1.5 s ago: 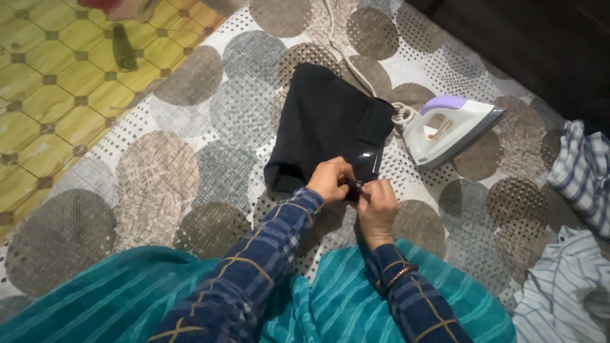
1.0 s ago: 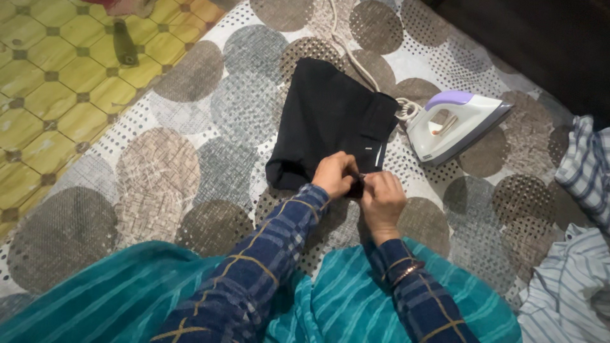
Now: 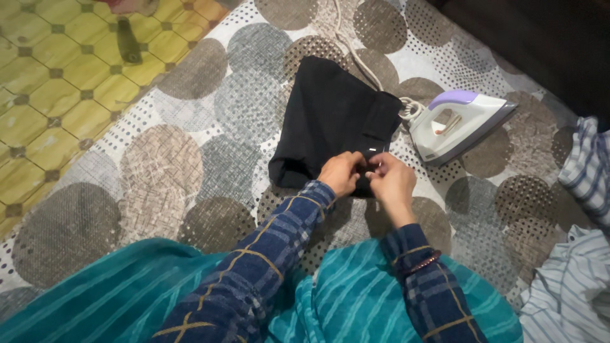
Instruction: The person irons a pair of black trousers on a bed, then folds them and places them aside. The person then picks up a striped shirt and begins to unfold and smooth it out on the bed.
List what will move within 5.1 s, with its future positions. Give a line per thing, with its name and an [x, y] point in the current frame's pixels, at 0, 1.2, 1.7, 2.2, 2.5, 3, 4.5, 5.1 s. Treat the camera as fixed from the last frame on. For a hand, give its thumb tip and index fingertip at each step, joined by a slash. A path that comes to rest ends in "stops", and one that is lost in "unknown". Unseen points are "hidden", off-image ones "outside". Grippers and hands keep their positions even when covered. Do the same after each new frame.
white and purple iron: [456, 125] [456, 125] [456, 125] [456, 125] [456, 125] [456, 125] [475, 176] [466, 173]
left hand: [359, 176]/[361, 165] [350, 168]/[358, 158] [346, 137]/[348, 106] [341, 151]/[339, 119] [335, 151]/[333, 125] [359, 149]/[352, 123] [465, 167]/[488, 156] [380, 169]/[392, 138]
right hand: [370, 174]/[374, 164] [373, 174]/[372, 166] [343, 155]/[363, 130] [388, 154]/[388, 143] [439, 163]/[434, 158] [414, 172]/[411, 163] [475, 174]/[493, 141] [470, 162]/[476, 169]

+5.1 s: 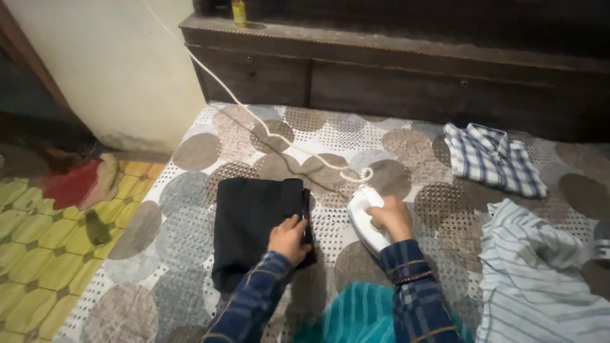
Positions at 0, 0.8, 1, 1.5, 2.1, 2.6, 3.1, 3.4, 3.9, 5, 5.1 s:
white and purple iron: [372, 219] [293, 226] [298, 227] [308, 237] [285, 228] [271, 196] [253, 234] [251, 232] [246, 206] [233, 223] [234, 218]
left hand: [309, 247]/[305, 219] [257, 255]/[236, 235] [258, 253]/[237, 233] [257, 254]/[238, 233] [248, 251]/[234, 235] [223, 242]/[220, 237] [208, 237]/[223, 234] [221, 236]/[226, 240] [218, 240]/[223, 243] [195, 249]/[213, 246] [196, 250]/[214, 247]
right hand: [367, 210]/[377, 213] [289, 214]/[300, 211] [294, 212]/[304, 209] [300, 220]/[306, 222] [272, 220]/[286, 213] [259, 182]/[269, 182] [239, 224]/[248, 227] [232, 222]/[242, 227] [229, 197]/[236, 204] [214, 215]/[226, 216] [215, 208]/[229, 209]

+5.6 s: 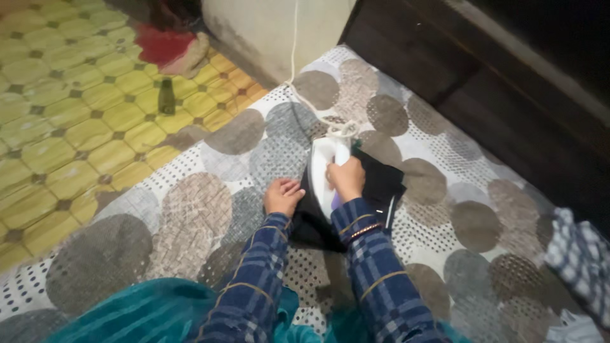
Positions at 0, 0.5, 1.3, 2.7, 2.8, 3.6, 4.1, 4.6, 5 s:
white and purple iron: [330, 175] [360, 208] [384, 199] [404, 209] [409, 211] [362, 198] [352, 208] [356, 205] [330, 187]
left hand: [302, 191]/[291, 179] [316, 204]/[307, 181] [333, 211]/[328, 185] [331, 217]/[320, 187] [327, 217]/[315, 188] [321, 215]/[309, 189] [312, 209]/[307, 185] [302, 189]/[298, 183] [314, 186]/[302, 175]
right hand: [329, 165]/[337, 168] [360, 194]/[368, 195] [383, 185]/[391, 185] [413, 202]/[411, 203] [415, 196]/[414, 202] [363, 187]/[368, 188] [350, 200]/[354, 203] [358, 194]/[359, 192] [331, 183]/[342, 179]

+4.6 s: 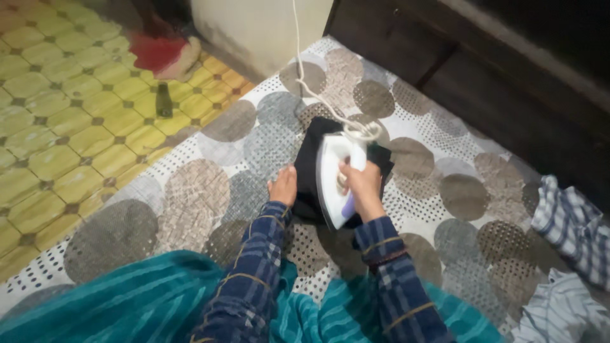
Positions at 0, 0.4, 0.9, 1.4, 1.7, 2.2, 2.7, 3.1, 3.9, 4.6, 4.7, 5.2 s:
white and purple iron: [341, 176] [317, 163] [319, 168] [319, 161] [324, 143] [325, 144] [342, 161] [352, 138] [350, 151] [352, 142] [355, 137] [351, 145]
left hand: [293, 170]/[290, 166] [303, 162]/[292, 154] [338, 166]/[320, 163] [336, 170]/[321, 133] [336, 151]/[323, 118] [326, 152]/[317, 116] [338, 165]/[342, 139] [347, 137]/[354, 115] [338, 150]/[351, 128] [338, 139]/[349, 119] [341, 135]/[351, 116] [337, 143]/[349, 121]
right hand: [342, 165]/[343, 165] [317, 159]/[329, 156] [321, 181]/[328, 171] [353, 215]/[365, 190] [346, 213]/[359, 184] [347, 214]/[366, 184] [355, 228]/[377, 193] [356, 231]/[378, 190] [357, 231]/[377, 189] [356, 226]/[378, 185] stops

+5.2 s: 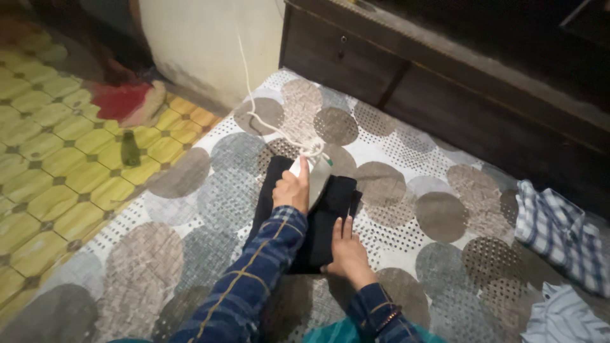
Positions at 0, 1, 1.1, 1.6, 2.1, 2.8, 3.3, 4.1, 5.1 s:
white and purple iron: [308, 181] [309, 188] [311, 186] [310, 187] [302, 208] [305, 207] stops
left hand: [293, 180]/[301, 157] [295, 187]/[300, 165] [295, 184]/[301, 163] [295, 184]/[300, 164] [290, 213]/[292, 187] [294, 207]/[295, 182] [295, 208]/[297, 181] [298, 211]/[297, 185] [294, 204]/[296, 181]

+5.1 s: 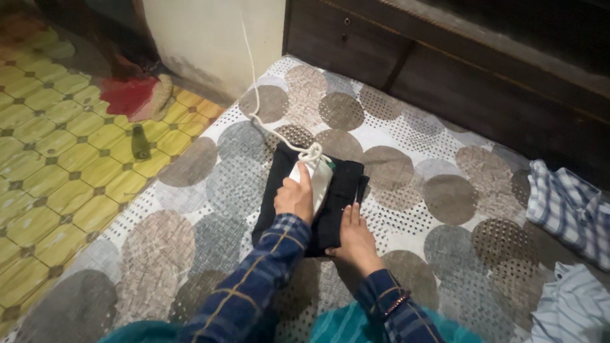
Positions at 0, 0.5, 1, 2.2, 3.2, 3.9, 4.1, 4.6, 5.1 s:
white and purple iron: [309, 187] [316, 167] [308, 202] [308, 194] [354, 207] [348, 192] [323, 203] [285, 168] [275, 187]
left hand: [296, 186]/[298, 163] [301, 165]/[305, 144] [294, 202]/[295, 178] [293, 194]/[298, 173] [294, 194]/[285, 185] [273, 207]/[268, 192] [260, 200]/[264, 188] [231, 199]/[243, 192] [214, 198]/[233, 194]
right hand: [329, 254]/[351, 205] [330, 255]/[352, 205] [330, 258]/[351, 209] [332, 258]/[353, 209] [358, 188]/[362, 192] [343, 169]/[356, 174] [320, 183]/[340, 172] [282, 153]/[296, 138] [276, 183]/[287, 162]

